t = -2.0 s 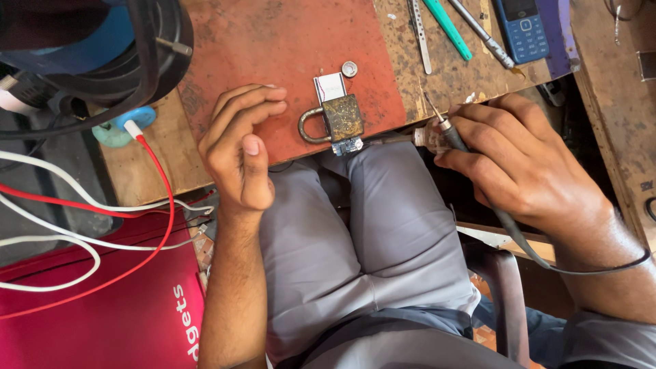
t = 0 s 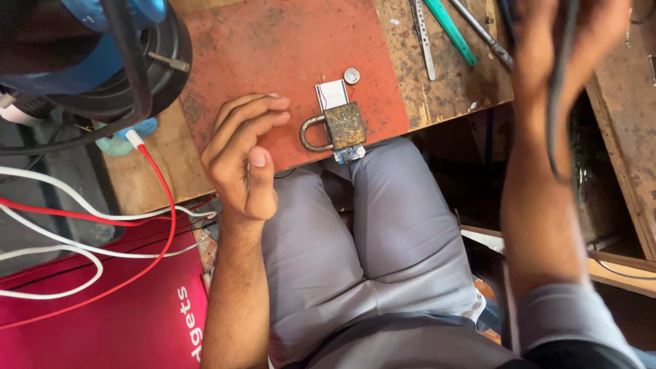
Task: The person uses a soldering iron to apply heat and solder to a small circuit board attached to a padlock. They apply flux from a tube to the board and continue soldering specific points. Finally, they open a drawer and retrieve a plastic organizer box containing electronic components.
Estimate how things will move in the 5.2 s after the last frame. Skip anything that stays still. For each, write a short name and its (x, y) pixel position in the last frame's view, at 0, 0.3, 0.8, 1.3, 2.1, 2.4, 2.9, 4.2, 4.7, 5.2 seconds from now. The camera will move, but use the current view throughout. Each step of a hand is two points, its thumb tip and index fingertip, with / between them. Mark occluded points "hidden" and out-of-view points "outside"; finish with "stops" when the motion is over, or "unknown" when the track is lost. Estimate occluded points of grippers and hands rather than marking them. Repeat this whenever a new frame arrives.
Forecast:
soldering iron with dark grey handle: (567, 31) (509, 166) (441, 191) (434, 196) (431, 197) (432, 199) (431, 202) (492, 192) (607, 174) (600, 167)
left hand: (265, 144)/(281, 115) (266, 138)/(282, 113) (266, 134)/(280, 115) (273, 131)/(283, 113) unknown
right hand: outside (479, 136)/(479, 119) (400, 171)/(404, 169) (392, 172)/(399, 170) (386, 176)/(393, 171) (387, 177)/(395, 172) (388, 179)/(394, 174) (464, 160)/(470, 158) (611, 132)/(614, 123) (601, 125)/(601, 116)

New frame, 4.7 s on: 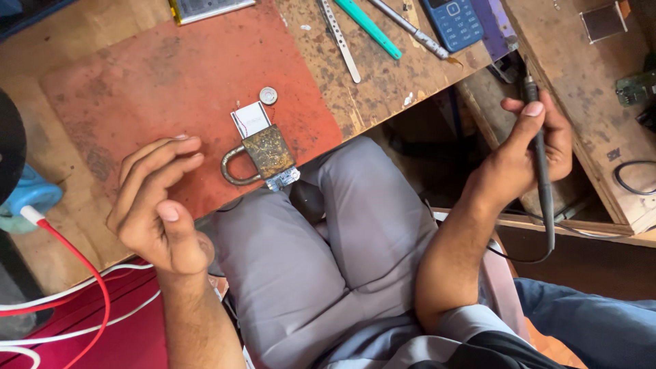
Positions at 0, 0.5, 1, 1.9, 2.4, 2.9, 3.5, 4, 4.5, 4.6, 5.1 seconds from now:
soldering iron with dark grey handle: (539, 149) (532, 143) (468, 179) (373, 236) (373, 236) stops
left hand: (174, 197)/(194, 154) (176, 201)/(194, 157) (178, 206)/(194, 164) (174, 221)/(192, 185) stops
right hand: (538, 106)/(539, 96) (528, 100)/(527, 89) (453, 152)/(454, 145) (320, 218)/(326, 208) (323, 215)/(329, 208) (322, 217)/(326, 211) stops

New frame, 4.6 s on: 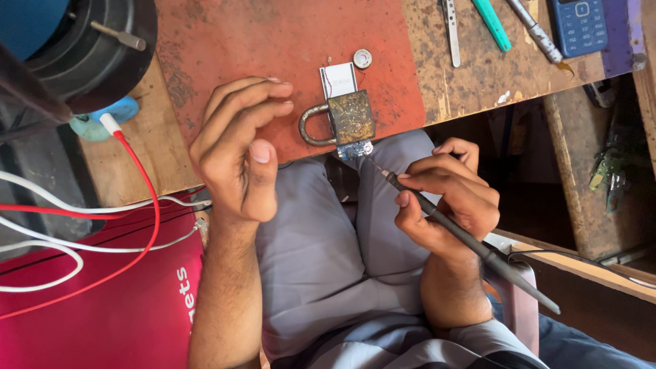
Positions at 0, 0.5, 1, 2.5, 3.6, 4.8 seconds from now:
soldering iron with dark grey handle: (447, 222) (448, 223) (448, 224) (649, 185) (433, 219) (429, 218)
right hand: (399, 186)/(407, 179) (401, 187)/(410, 180) (401, 187)/(409, 180) outside (392, 183)/(396, 176) (387, 183)/(391, 176)

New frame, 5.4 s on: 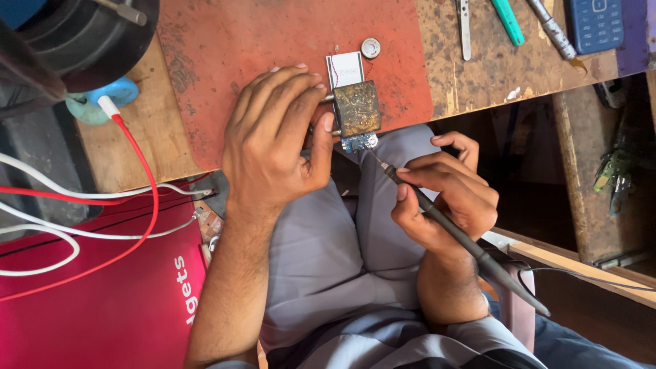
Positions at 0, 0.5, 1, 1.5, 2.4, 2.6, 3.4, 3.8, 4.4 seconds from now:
soldering iron with dark grey handle: (443, 219) (446, 220) (442, 218) (445, 220) (441, 223) (439, 221) (438, 223) (543, 205) outside
left hand: (323, 112)/(319, 89) (322, 114)/(315, 90) (321, 112)/(316, 91) (322, 112)/(315, 91) (322, 112)/(315, 91) (323, 113)/(317, 91) (321, 112)/(317, 90) (329, 102)/(325, 80) (344, 83)/(341, 63)
right hand: (402, 180)/(407, 174) (403, 179)/(409, 172) (402, 181)/(407, 174) (404, 182)/(408, 175) (402, 184)/(405, 177) (402, 183)/(406, 176) (401, 182)/(406, 176) (539, 175)/(542, 166) outside

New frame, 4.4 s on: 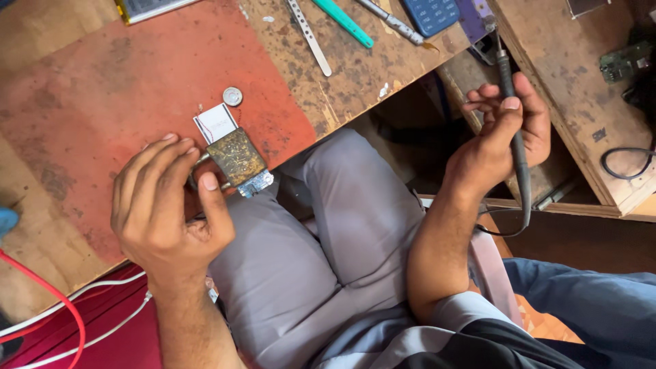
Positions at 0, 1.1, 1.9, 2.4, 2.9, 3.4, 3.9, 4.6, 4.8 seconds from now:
soldering iron with dark grey handle: (516, 133) (365, 232) (340, 242) (337, 245) stops
left hand: (202, 168)/(193, 153) (203, 181)/(192, 164) (198, 195)/(184, 178) (198, 195)/(185, 180) unknown
right hand: (515, 98)/(518, 77) (326, 207)/(327, 189) (295, 220)/(299, 211) stops

